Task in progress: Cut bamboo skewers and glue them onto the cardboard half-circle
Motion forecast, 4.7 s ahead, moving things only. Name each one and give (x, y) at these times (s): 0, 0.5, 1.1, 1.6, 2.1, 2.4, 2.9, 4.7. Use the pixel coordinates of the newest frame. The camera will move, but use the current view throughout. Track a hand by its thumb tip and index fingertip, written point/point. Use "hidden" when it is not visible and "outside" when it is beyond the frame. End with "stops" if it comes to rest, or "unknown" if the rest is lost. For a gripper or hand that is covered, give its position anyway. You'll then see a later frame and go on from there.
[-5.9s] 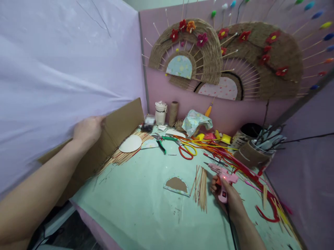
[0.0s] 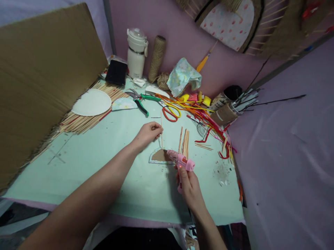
pink hot glue gun: (182, 162) (181, 165) (199, 158) (215, 165) (209, 164) (209, 165) (208, 164) (215, 164)
left hand: (162, 129)/(162, 130) (163, 130)/(162, 130) (165, 132)/(165, 133) (166, 133)/(165, 133) stops
right hand: (181, 166)/(172, 165) (180, 168)/(173, 166) (199, 162)/(186, 162) (214, 166)/(202, 166) (208, 166)/(197, 168) (207, 166)/(197, 167) (206, 166)/(196, 167) (209, 166)/(209, 168)

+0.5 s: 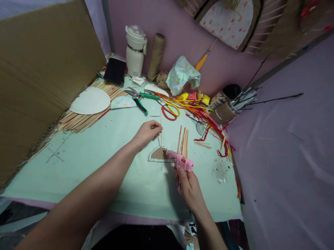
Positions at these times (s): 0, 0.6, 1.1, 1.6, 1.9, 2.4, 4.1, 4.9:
pink hot glue gun: (181, 162) (198, 156) (213, 163) (208, 162) (208, 162) (207, 162) (214, 162) (209, 166)
left hand: (162, 128)/(162, 129) (165, 130)/(164, 131) stops
right hand: (179, 166)/(172, 164) (198, 160)/(185, 160) (213, 164)/(201, 164) (207, 164)/(196, 166) (206, 164)/(196, 165) (205, 164)/(195, 166) (208, 164)/(208, 166) (168, 156)/(164, 150)

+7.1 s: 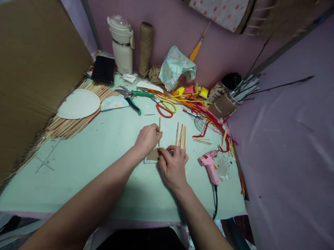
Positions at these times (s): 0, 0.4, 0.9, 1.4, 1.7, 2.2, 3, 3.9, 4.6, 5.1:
left hand: (159, 132)/(160, 132) (159, 132)/(159, 132) (159, 132)/(159, 132) (158, 130)/(158, 130) (157, 130)/(158, 130) (155, 129)/(155, 128) (154, 129)/(155, 128) (154, 129)/(154, 129) (157, 110)/(163, 110) (159, 112)/(160, 114)

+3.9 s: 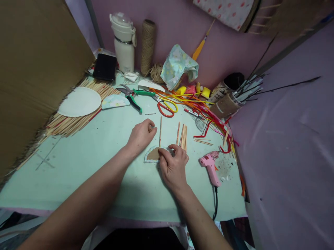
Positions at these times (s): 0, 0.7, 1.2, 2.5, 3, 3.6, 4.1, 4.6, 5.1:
bamboo skewer: (177, 135) (177, 135) (177, 135) (177, 135) (177, 135) (177, 135) (174, 134) (166, 137) (158, 129)
bamboo skewer: hidden hidden hidden hidden hidden (182, 137) (176, 135) stops
left hand: (155, 129)/(155, 128) (158, 110)/(164, 109) (160, 112)/(161, 113) (154, 114)/(159, 106) (148, 113)/(154, 107) (150, 122)/(156, 118) (152, 123)/(158, 120) (170, 130)/(169, 134) (162, 122)/(160, 127)
right hand: (163, 156)/(159, 150) (163, 156)/(158, 150) (162, 156)/(158, 150) (173, 157)/(173, 150) (190, 165)/(189, 161) (180, 148)/(178, 151) (182, 148)/(180, 150) (173, 152)/(171, 156) (209, 164)/(214, 161)

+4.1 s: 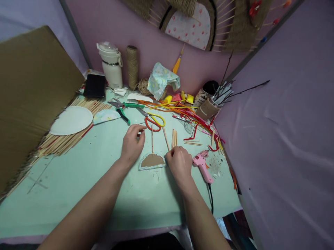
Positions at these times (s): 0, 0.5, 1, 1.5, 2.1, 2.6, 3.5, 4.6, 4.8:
pink hot glue gun: (202, 163) (202, 163) (201, 161) (201, 163) (172, 181) (160, 187) (160, 185) (181, 184) (202, 172)
bamboo skewer: (166, 140) (157, 143) (149, 137) (122, 152) (114, 170) (112, 170) (114, 169) stops
left hand: (143, 132)/(148, 129) (159, 137)/(160, 140) (151, 130)/(151, 135) (123, 149)/(124, 151) (114, 168)/(117, 169) (114, 167)/(116, 169) (115, 167)/(117, 169) (118, 167)/(121, 170) (121, 168)/(124, 170)
right hand: (174, 152)/(172, 155) (165, 157)/(164, 160) (200, 163)/(204, 160) (200, 166)/(206, 165) (172, 190)/(165, 192) (158, 195)/(155, 191) (159, 193)/(159, 188) (178, 193)/(179, 184) (198, 180)/(199, 176)

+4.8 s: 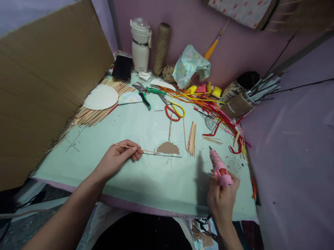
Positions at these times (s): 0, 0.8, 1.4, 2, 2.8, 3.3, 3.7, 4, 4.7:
bamboo skewer: (134, 149) (137, 148) (137, 149) (137, 152) (140, 152) (140, 151) stops
left hand: (139, 147)/(141, 150) (141, 146)/(141, 148) (143, 146)/(141, 148) (141, 160)/(141, 158) (144, 153)/(149, 152) (145, 153)/(152, 152) stops
right hand: (214, 176)/(214, 173) (212, 169)/(223, 164) (151, 166)/(150, 152) (151, 153)/(148, 155) (175, 155)/(173, 149) stops

